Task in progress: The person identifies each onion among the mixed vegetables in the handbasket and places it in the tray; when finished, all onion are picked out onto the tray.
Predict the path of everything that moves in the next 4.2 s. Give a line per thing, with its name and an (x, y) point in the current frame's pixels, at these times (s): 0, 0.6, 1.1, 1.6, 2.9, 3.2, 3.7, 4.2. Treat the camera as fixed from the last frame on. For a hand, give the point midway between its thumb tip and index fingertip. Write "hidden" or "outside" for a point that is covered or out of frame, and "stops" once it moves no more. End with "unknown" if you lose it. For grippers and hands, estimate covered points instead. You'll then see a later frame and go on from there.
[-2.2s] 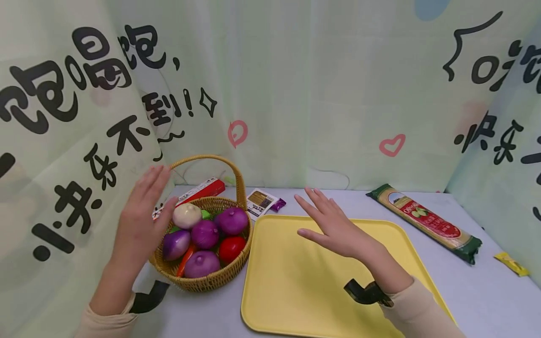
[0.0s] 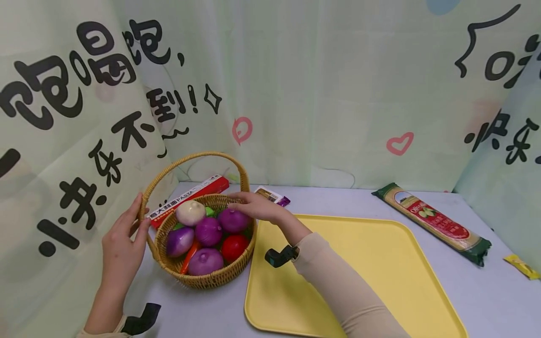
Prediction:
magenta-purple onion: (234, 220) (230, 219) (230, 222) (239, 214) (296, 201) (297, 201) (295, 204) (287, 213)
right hand: (236, 201) (236, 217) (235, 219) (243, 211) (300, 200) (301, 199) (299, 203) (291, 210)

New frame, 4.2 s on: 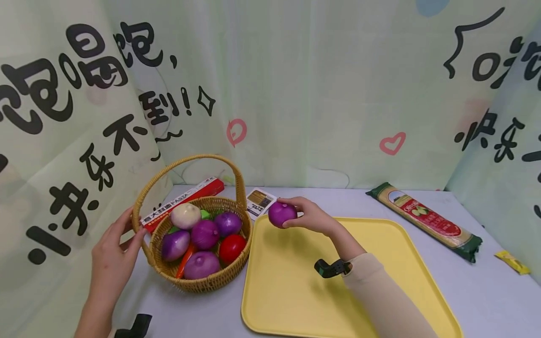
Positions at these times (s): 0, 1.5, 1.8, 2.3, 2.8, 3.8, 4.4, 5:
magenta-purple onion: (282, 214) (278, 229) (279, 228) (273, 226) stops
right hand: (287, 211) (282, 225) (283, 226) (285, 223) (284, 222) (289, 216) (292, 210) (283, 204)

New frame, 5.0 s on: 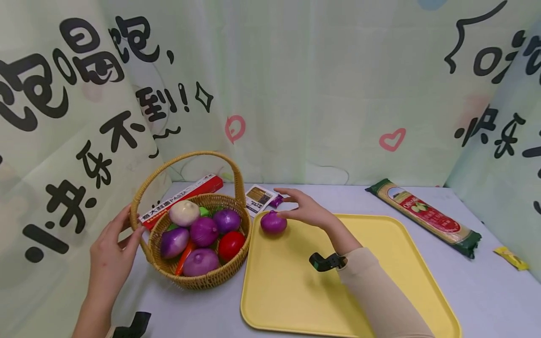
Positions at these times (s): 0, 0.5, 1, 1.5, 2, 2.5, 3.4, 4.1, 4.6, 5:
white onion: (184, 213) (184, 213) (184, 213) (184, 213) (184, 213) (184, 213) (184, 213) (181, 214) (189, 202) (198, 200)
right hand: (282, 201) (269, 197) (257, 193) (236, 193) (213, 199) (200, 202) (196, 208) (189, 210) (196, 200) (205, 197)

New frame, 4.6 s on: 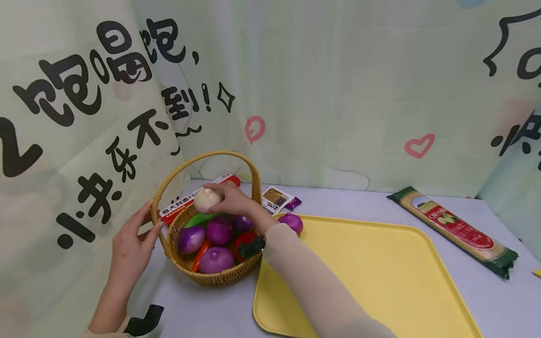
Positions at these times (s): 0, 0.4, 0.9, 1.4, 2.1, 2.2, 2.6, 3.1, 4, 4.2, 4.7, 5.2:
white onion: (207, 200) (216, 199) (237, 201) (257, 202) (284, 202) (289, 204) (299, 209) (308, 211) (325, 218) (329, 220) (333, 224) (333, 228)
right hand: (214, 198) (222, 196) (243, 198) (262, 199) (290, 200) (295, 202) (305, 206) (313, 208) (330, 214) (334, 217) (339, 221) (338, 224)

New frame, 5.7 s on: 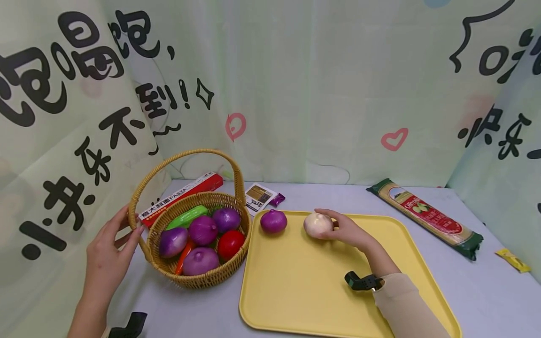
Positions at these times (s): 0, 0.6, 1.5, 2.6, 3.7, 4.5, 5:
right hand: (322, 221) (324, 222) (328, 222) (333, 215) (330, 204) (313, 197) (299, 195)

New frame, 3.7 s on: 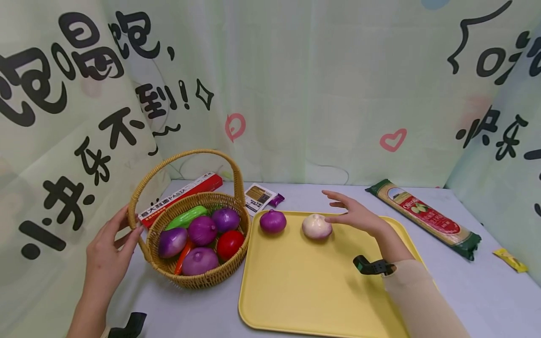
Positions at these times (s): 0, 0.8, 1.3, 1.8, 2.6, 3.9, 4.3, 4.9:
right hand: (329, 204) (312, 197) (298, 195) (287, 195) (258, 196) (223, 199) (222, 202) (221, 207)

